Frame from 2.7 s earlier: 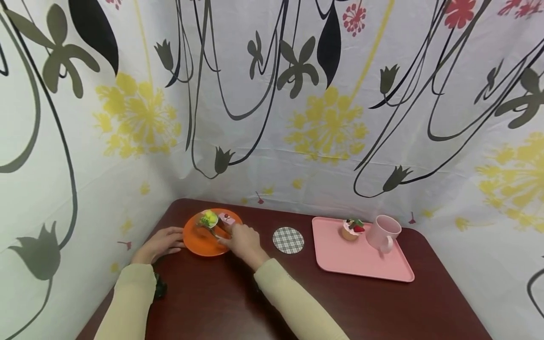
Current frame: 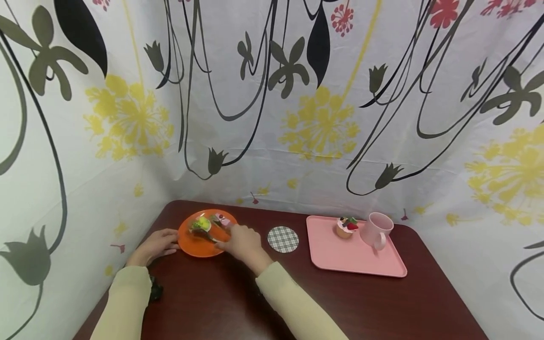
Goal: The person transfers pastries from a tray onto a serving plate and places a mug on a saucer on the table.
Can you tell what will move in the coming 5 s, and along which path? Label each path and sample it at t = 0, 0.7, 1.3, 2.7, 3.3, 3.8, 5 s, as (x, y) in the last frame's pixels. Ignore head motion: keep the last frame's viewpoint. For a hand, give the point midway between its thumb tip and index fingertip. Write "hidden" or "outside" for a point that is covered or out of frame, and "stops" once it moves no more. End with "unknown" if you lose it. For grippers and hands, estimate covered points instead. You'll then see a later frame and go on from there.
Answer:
metal tongs: (214, 234) (230, 236) (260, 236) (323, 251) (350, 264) (365, 264) (364, 246)
right hand: (224, 239) (241, 242) (266, 243) (328, 261) (356, 275) (371, 276) (374, 263)

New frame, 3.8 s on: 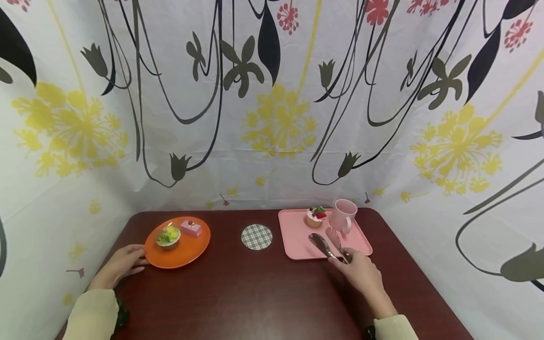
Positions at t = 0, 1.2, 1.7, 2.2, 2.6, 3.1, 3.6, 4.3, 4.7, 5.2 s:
metal tongs: (333, 249) (331, 233) (330, 233) (327, 229) (326, 228) (324, 228) stops
right hand: (339, 259) (342, 247) (340, 243) (337, 243) (335, 242) (332, 239) stops

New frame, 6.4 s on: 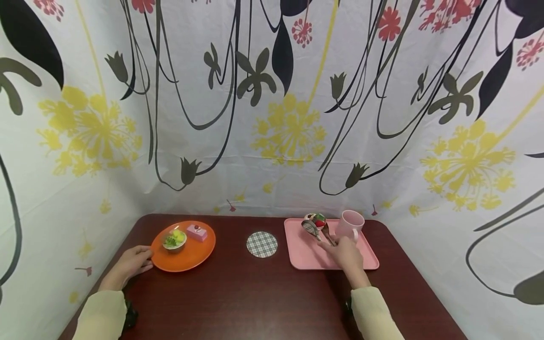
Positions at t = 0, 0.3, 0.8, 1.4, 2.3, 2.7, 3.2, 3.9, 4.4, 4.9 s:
metal tongs: (321, 235) (317, 234) (307, 234) (297, 234) (280, 235) (269, 239) (253, 240) (231, 245) (217, 250) (212, 251)
strawberry cream cupcake: (315, 223) (310, 222) (300, 221) (290, 221) (272, 221) (261, 225) (244, 226) (221, 231) (207, 237) (201, 241)
right hand: (328, 242) (324, 241) (313, 243) (302, 241) (285, 244) (276, 243) (260, 244) (238, 250) (226, 254) (221, 255)

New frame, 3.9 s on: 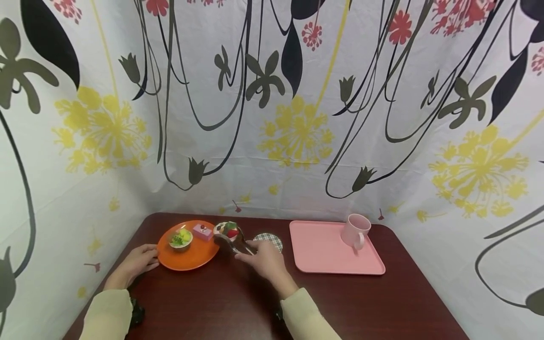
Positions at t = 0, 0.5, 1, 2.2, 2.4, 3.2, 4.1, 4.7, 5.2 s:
metal tongs: (237, 246) (223, 250) (218, 251) (212, 254) (212, 253) (223, 255) (242, 258) (260, 259) (277, 259)
strawberry cream cupcake: (227, 231) (213, 237) (207, 240) (202, 242) stops
right hand: (243, 251) (232, 254) (226, 255) (221, 258) (223, 258) (233, 264) (249, 265) (268, 265) (285, 267)

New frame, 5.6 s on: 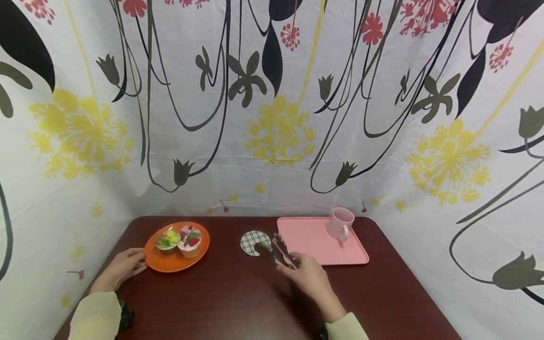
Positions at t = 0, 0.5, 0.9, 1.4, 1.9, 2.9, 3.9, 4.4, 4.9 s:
metal tongs: (279, 255) (301, 260) (316, 264) (328, 269) (339, 271) (352, 271) (357, 274) (358, 274) (360, 284)
right hand: (286, 263) (306, 269) (321, 273) (333, 277) (344, 279) (358, 280) (363, 285) (366, 275) (373, 263)

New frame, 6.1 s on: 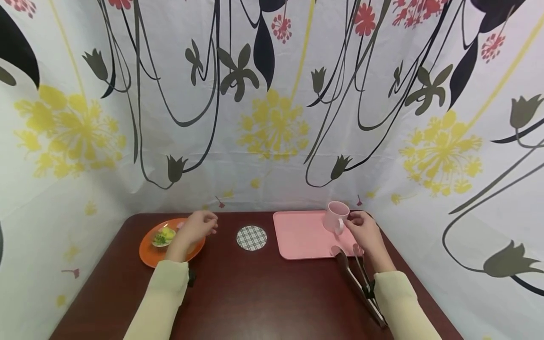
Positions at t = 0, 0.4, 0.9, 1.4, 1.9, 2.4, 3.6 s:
left hand: (222, 221) (230, 228) (238, 231) (241, 233) stops
right hand: (352, 217) (351, 219) (348, 225) (348, 224) (345, 227) (343, 230) (346, 222)

